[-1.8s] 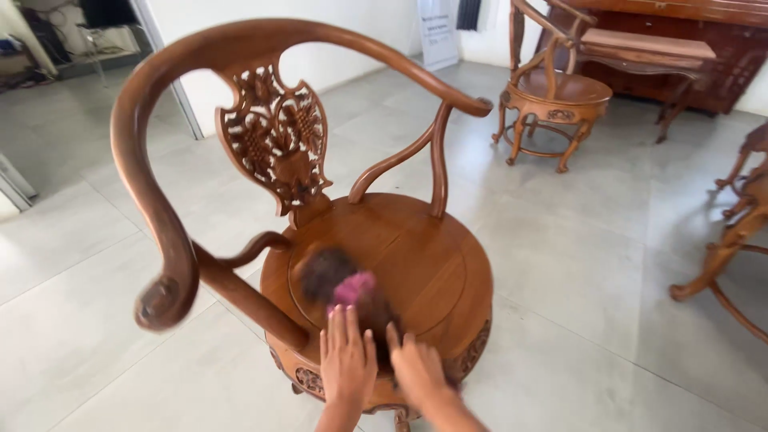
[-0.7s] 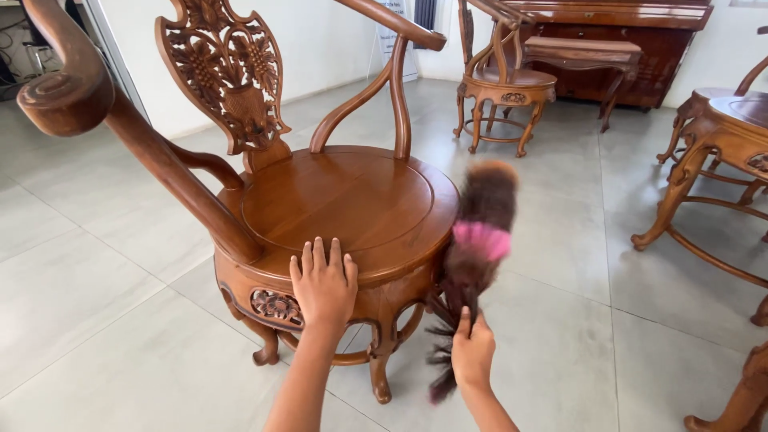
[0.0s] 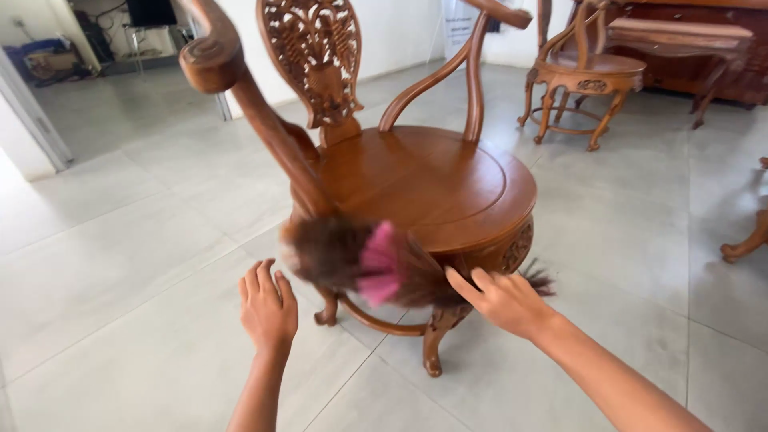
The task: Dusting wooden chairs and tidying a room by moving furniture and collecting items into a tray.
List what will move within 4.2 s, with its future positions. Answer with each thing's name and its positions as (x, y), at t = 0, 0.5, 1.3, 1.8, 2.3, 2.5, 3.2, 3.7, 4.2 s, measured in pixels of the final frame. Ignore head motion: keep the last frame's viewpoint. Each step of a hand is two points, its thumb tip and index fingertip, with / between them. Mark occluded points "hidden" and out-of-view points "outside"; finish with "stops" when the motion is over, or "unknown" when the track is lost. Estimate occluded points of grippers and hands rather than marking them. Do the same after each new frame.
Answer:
brown and pink duster: (408, 271) (335, 248) (598, 220) (536, 232) (548, 225) (554, 220) (469, 222) (686, 230) (519, 167)
left hand: (279, 276)/(273, 263) (270, 266)/(264, 253) (446, 214)/(437, 195) (470, 222)/(458, 198) (469, 223)/(460, 199) (466, 226)/(457, 201) (426, 182)/(405, 159) (444, 128)/(431, 112) (417, 171)/(403, 166)
right hand: (488, 297)/(454, 273) (392, 284)/(365, 250) (584, 259)/(590, 251) (546, 244)/(548, 247) (551, 234)/(554, 241) (562, 225)/(567, 226) (512, 260)/(486, 231) (691, 224)/(699, 230) (547, 184)/(543, 164)

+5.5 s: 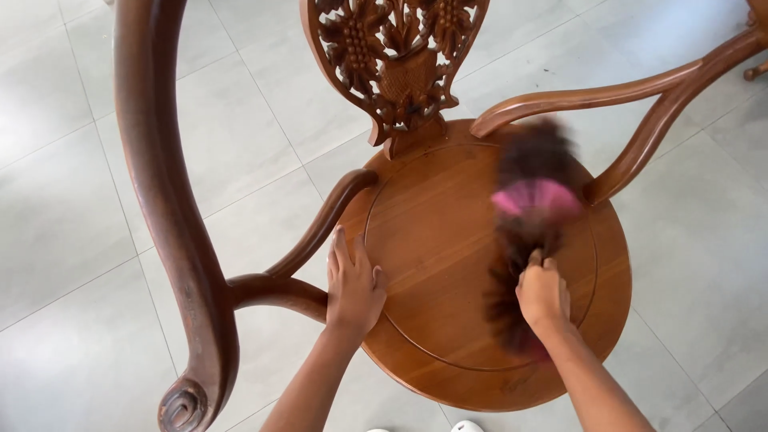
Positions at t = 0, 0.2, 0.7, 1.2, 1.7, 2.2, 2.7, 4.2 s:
brown and pink duster: (530, 238) (457, 272) (478, 311) (510, 305) outside outside outside (430, 255)
left hand: (378, 270)/(357, 235) (381, 270)/(360, 238) (374, 301)/(358, 273) (396, 322)/(383, 288) outside outside outside (369, 263)/(359, 227)
right hand: (521, 285)/(531, 256) (495, 314)/(496, 280) (508, 362)/(504, 324) (524, 357)/(534, 327) outside unknown

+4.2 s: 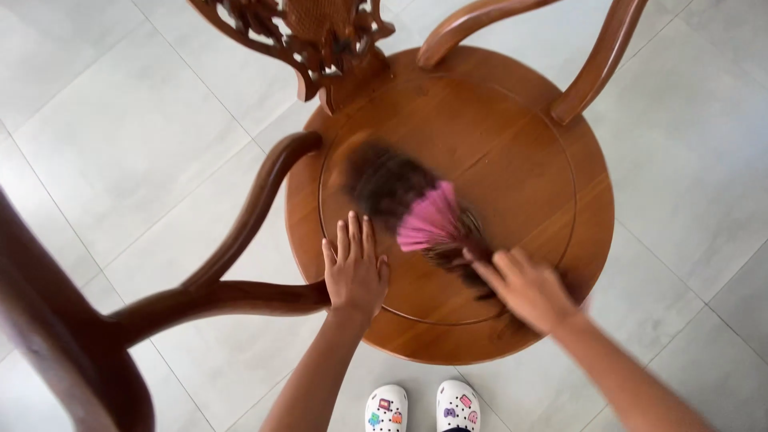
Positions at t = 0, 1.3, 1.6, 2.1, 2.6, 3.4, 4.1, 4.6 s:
brown and pink duster: (450, 236) (462, 239) (458, 222) (486, 262) (545, 232) (501, 319) outside outside
left hand: (382, 257)/(363, 218) (370, 240)/(341, 208) (377, 235)/(325, 210) (380, 245)/(341, 216) (383, 247)/(350, 216) (431, 272)/(418, 227) outside outside
right hand: (508, 274)/(477, 249) (523, 279)/(490, 246) (472, 259)/(472, 221) (537, 285)/(492, 260) (542, 289)/(536, 247) (544, 377)/(539, 339) outside outside

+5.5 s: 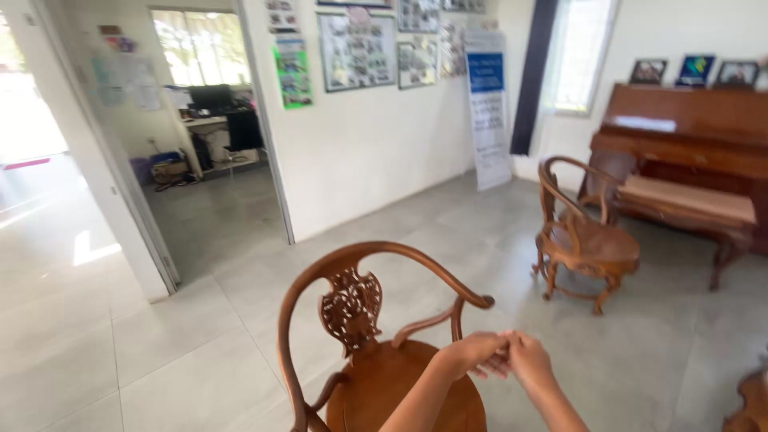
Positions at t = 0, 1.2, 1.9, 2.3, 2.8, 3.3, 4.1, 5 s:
carved wooden armchair with round seat: (390, 366) (390, 366) (390, 366) (376, 381) (381, 400) (378, 394) (376, 379) (365, 363)
left hand: (508, 339)/(510, 357) (281, 272)/(279, 295) (326, 250)/(330, 249) (333, 251)/(336, 246) (333, 261)/(336, 252) (318, 254)/(321, 249) (301, 256)/(302, 251) (309, 253)/(315, 232)
right hand: (509, 328)/(498, 337) (338, 311)/(341, 316) (323, 319)/(314, 331) (282, 363)/(243, 379) (270, 379)/(265, 394) (271, 389)/(269, 420) (283, 395)/(287, 421) (248, 313)/(269, 307)

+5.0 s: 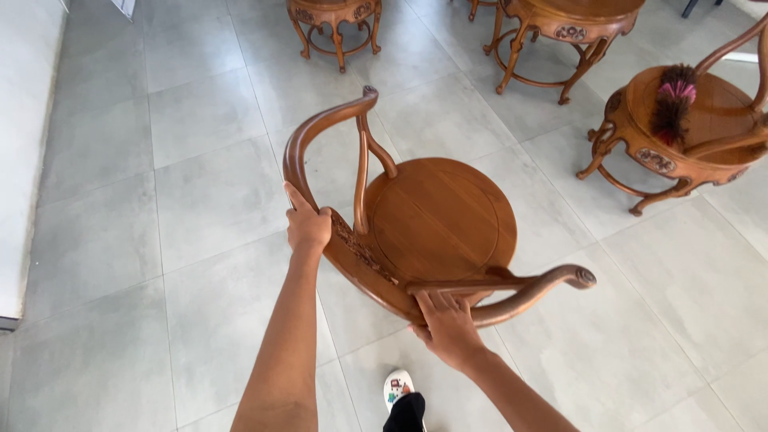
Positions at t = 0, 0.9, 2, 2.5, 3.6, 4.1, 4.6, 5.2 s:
carved wooden armchair with round seat: (422, 234) (394, 243) (359, 251) (349, 250) (325, 256) (316, 260) (283, 260) (297, 258)
left hand: (325, 209)/(282, 182) (304, 236)/(255, 213) (263, 209)/(250, 222) (261, 220)/(273, 238) (224, 230)/(233, 244) (209, 234)/(210, 249) (262, 301)/(264, 271) (284, 301)/(248, 308)
right hand: (412, 329)/(418, 293) (428, 320)/(422, 285) (466, 322)/(488, 333) (476, 346)/(512, 364) (443, 333)/(454, 345) (425, 332)/(451, 354) (310, 372)/(342, 302) (317, 367)/(347, 321)

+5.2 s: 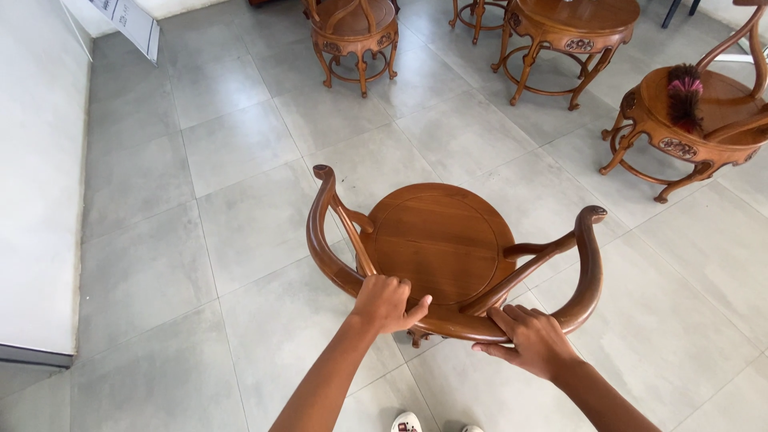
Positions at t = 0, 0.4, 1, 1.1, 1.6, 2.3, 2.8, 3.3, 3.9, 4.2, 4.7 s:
carved wooden armchair with round seat: (436, 260) (437, 259) (430, 254) (430, 254) (427, 258) (428, 252) (413, 226) (413, 226) (439, 224) (444, 222) (460, 221)
left hand: (427, 300)/(393, 309) (414, 298)/(384, 309) (348, 250)/(326, 250) (332, 252)/(303, 263) (333, 251)/(342, 257) (332, 255)/(325, 266) (392, 219)/(395, 231) (420, 232)/(397, 236) (428, 247)/(423, 251) (429, 250)/(424, 251) (424, 246)/(418, 249)
right hand: (476, 351)/(486, 312) (467, 353)/(484, 321) (558, 290)/(600, 305) (555, 291)/(564, 314) (539, 296)/(550, 310) (551, 284)/(577, 307) (569, 229)/(557, 238) (552, 225)/(535, 241) (509, 238)/(499, 247) (507, 239)/(498, 250) (539, 222)/(532, 229)

